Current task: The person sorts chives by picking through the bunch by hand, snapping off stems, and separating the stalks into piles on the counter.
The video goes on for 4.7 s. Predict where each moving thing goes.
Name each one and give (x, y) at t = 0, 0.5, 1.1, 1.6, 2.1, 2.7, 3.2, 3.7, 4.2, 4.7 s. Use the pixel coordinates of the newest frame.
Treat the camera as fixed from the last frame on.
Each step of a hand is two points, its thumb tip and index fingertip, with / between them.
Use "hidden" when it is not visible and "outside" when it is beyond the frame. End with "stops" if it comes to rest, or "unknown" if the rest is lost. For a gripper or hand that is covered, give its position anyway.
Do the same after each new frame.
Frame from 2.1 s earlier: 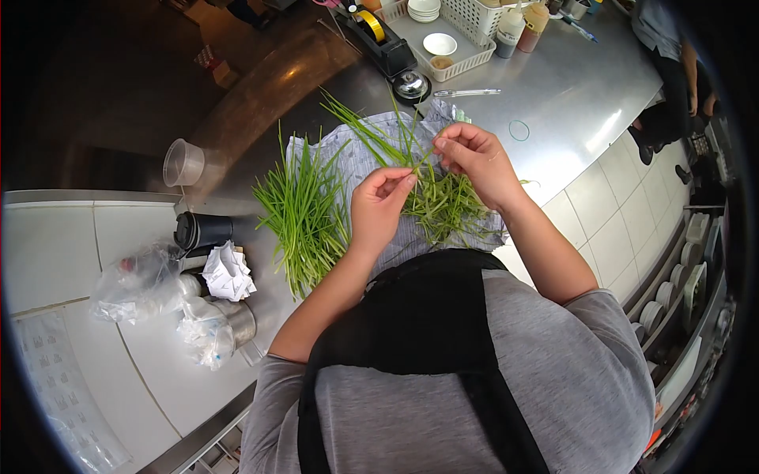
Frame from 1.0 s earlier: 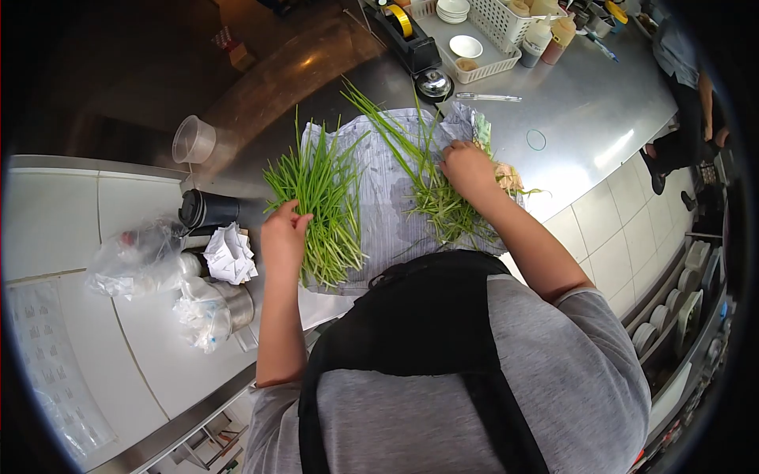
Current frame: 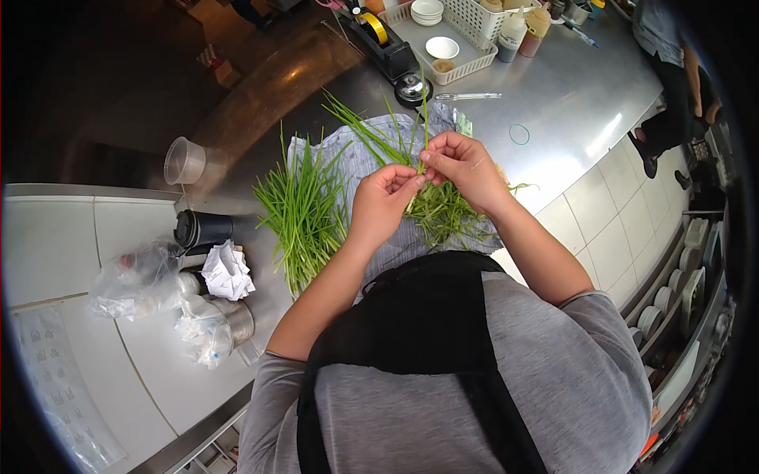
green chive stalk: (426, 142) (443, 145) (466, 139) (432, 179) (448, 170) hidden hidden hidden hidden hidden
green chive stalk: hidden hidden hidden hidden hidden (412, 145) (418, 128) (428, 140) (409, 165) (291, 232)
left hand: (420, 181)/(420, 178) (393, 164)/(396, 162) (406, 184)/(409, 178) (400, 164)/(417, 152) (425, 197)/(428, 183) (295, 208)/(275, 192) (421, 178)/(417, 172) (414, 200)/(414, 198) (379, 226)/(377, 224) (289, 251)/(287, 251)
right hand: (425, 155)/(425, 155) (435, 154)/(437, 157) (458, 149)/(458, 152) (461, 211)/(467, 210) (460, 197)/(468, 197) (408, 166)/(417, 163) (416, 150)/(417, 157) (424, 146)/(424, 150) (441, 111)/(441, 115) (450, 176)/(448, 169)

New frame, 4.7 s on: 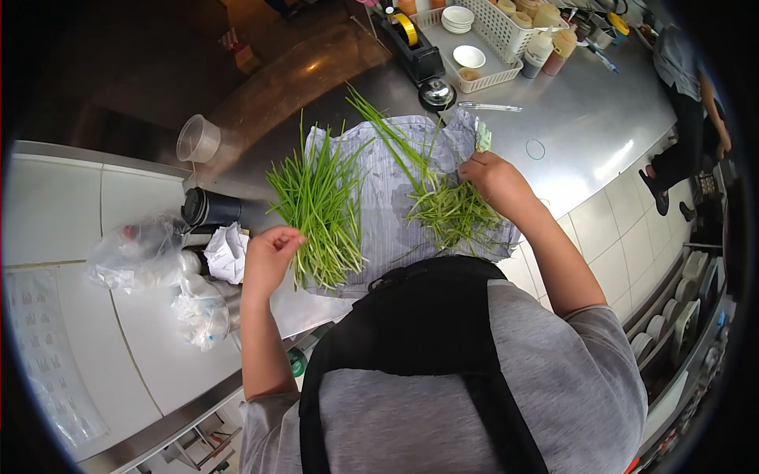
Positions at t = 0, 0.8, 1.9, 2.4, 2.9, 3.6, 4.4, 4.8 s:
green chive stalk: hidden (428, 157) (419, 189) hidden hidden hidden hidden hidden
green chive stalk: hidden hidden hidden (429, 160) (411, 140) (385, 146) (401, 197) (319, 194)
left hand: (300, 239)/(298, 238) (381, 216)/(376, 197) (409, 215)/(414, 213) (311, 202)/(298, 188) (392, 165)/(395, 154) (379, 142)/(386, 139) (398, 198)/(404, 201) (316, 206)/(316, 205)
right hand: (468, 181)/(467, 174) (422, 180)/(430, 179) (440, 163)/(426, 158) (445, 173)/(433, 163) (427, 176)/(412, 165) (411, 202)/(407, 199) (431, 145)/(413, 134) (439, 193)/(432, 187)

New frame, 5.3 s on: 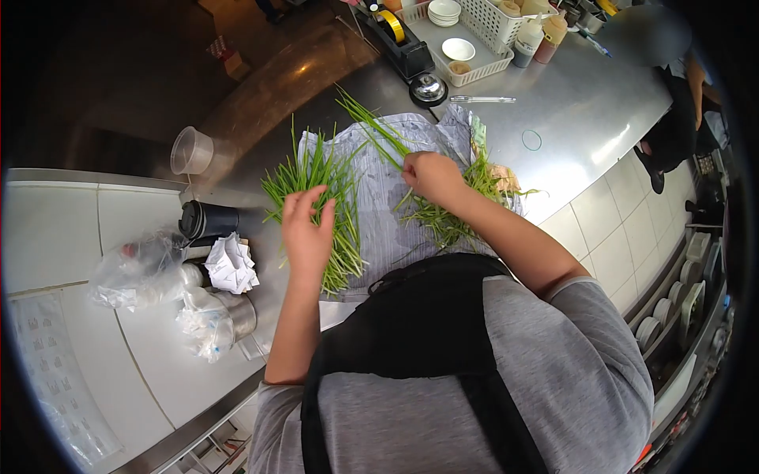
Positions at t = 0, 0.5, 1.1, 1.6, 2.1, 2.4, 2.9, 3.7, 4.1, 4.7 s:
green chive stalk: (385, 137) (416, 153) (392, 141) (407, 164) (407, 164) (404, 163) (435, 161) (436, 181) (418, 172) (435, 176)
left hand: (328, 201)/(320, 187) (417, 167)/(417, 164) (396, 161)/(397, 160) (411, 169)/(409, 149) (395, 177)/(396, 168) (430, 181)/(420, 169) (425, 183)/(417, 177) (403, 205)/(409, 201) (390, 201)/(391, 201) (395, 206)/(395, 208)
right hand: (408, 175)/(413, 173) (433, 166)/(432, 166) (466, 158)/(463, 158) (454, 174)/(451, 172) (456, 193)/(458, 194) (462, 170)/(461, 171) (469, 168)/(467, 167) (454, 166)/(452, 159) (467, 184)/(467, 178) (466, 139)/(456, 132)

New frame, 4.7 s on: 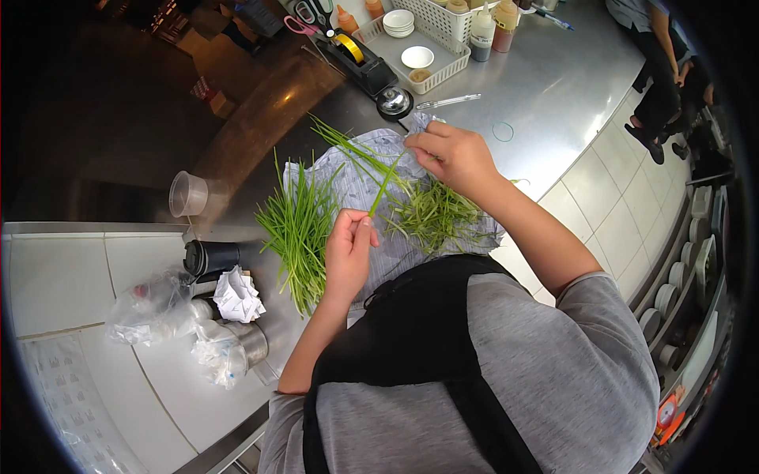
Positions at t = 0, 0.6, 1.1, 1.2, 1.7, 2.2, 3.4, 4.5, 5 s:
green chive stalk: (383, 187) (338, 186) (327, 186) (328, 187) (324, 197) hidden hidden hidden hidden
green chive stalk: hidden hidden hidden hidden hidden hidden (389, 197) (401, 196) (406, 193)
left hand: (368, 221)/(368, 222) (345, 195)/(350, 180) (346, 193)/(348, 183) (350, 194)/(351, 184) (337, 201)/(336, 191) (288, 241)/(273, 229) (381, 219)/(379, 210) (397, 212)/(394, 207) (379, 221)/(376, 217)
right hand: (421, 146)/(409, 141) (402, 215)/(399, 210) (383, 222)/(383, 215) (383, 222)/(383, 215) (392, 189)/(392, 193) (415, 157)/(399, 161) (397, 165)/(397, 161) (412, 196)/(409, 186) (439, 162)/(439, 153)

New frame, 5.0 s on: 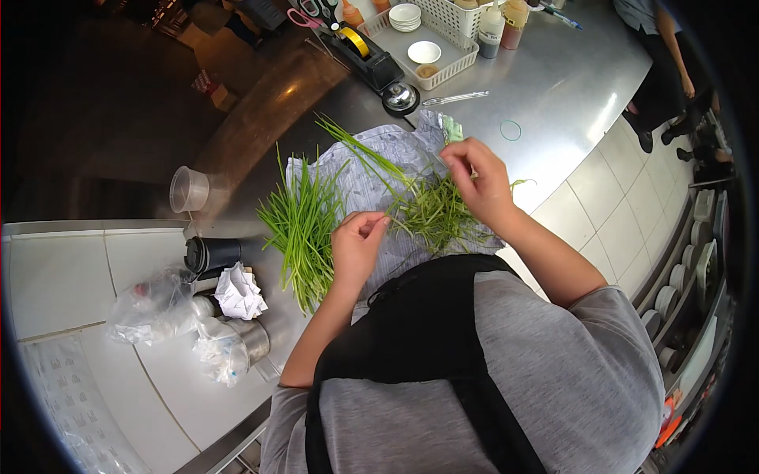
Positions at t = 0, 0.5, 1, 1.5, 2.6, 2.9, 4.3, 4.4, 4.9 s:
green chive stalk: (413, 193) (404, 199) (287, 230) hidden hidden hidden hidden hidden hidden
green chive stalk: hidden hidden hidden hidden (411, 204) (384, 188) (364, 241) (329, 236) hidden
left hand: (385, 221)/(382, 217) (376, 234)/(372, 231) (286, 250)/(280, 246) (294, 245)/(281, 234) (387, 177)/(400, 176) (369, 163)/(382, 147) (351, 256)/(360, 268) (322, 255)/(335, 258) (295, 241)/(287, 227)
right hand: (448, 163)/(448, 153) (469, 158)/(455, 129) (435, 186)/(427, 185) (391, 185)/(394, 183) (416, 198)/(413, 201) (429, 196)/(428, 200) (408, 218)/(410, 211) (415, 211)/(410, 204) (404, 172)/(403, 167)

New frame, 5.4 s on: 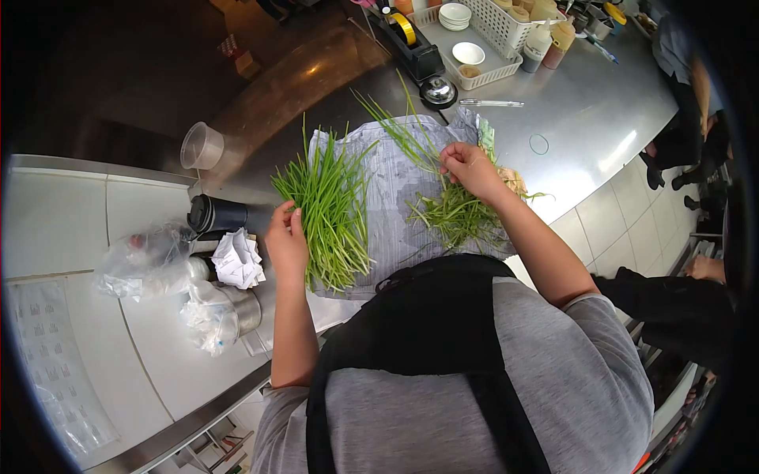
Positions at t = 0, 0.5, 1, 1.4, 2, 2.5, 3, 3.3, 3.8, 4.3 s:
green chive stalk: (421, 130) (415, 138) (437, 162) (328, 141) (343, 145) (340, 137) (295, 166) hidden hidden hidden
green chive stalk: hidden hidden hidden hidden hidden hidden hidden (403, 136) (411, 129) (412, 157)
left hand: (298, 212)/(293, 205) (420, 175)/(426, 172) (420, 189)/(426, 192) (324, 200)/(338, 197) (352, 174)/(361, 165) (355, 179)/(361, 175) (297, 215)/(302, 201) (303, 238)/(296, 219) (363, 209)/(360, 190) (413, 176)/(423, 179)
right hand: (443, 160)/(442, 161) (434, 181)/(428, 179) (443, 172)/(435, 149) (477, 175)/(477, 167) (417, 223)/(419, 218) (420, 197)/(419, 201) (474, 174)/(467, 159) (436, 165)/(436, 160) (440, 159)/(440, 156) (432, 220)/(429, 216)

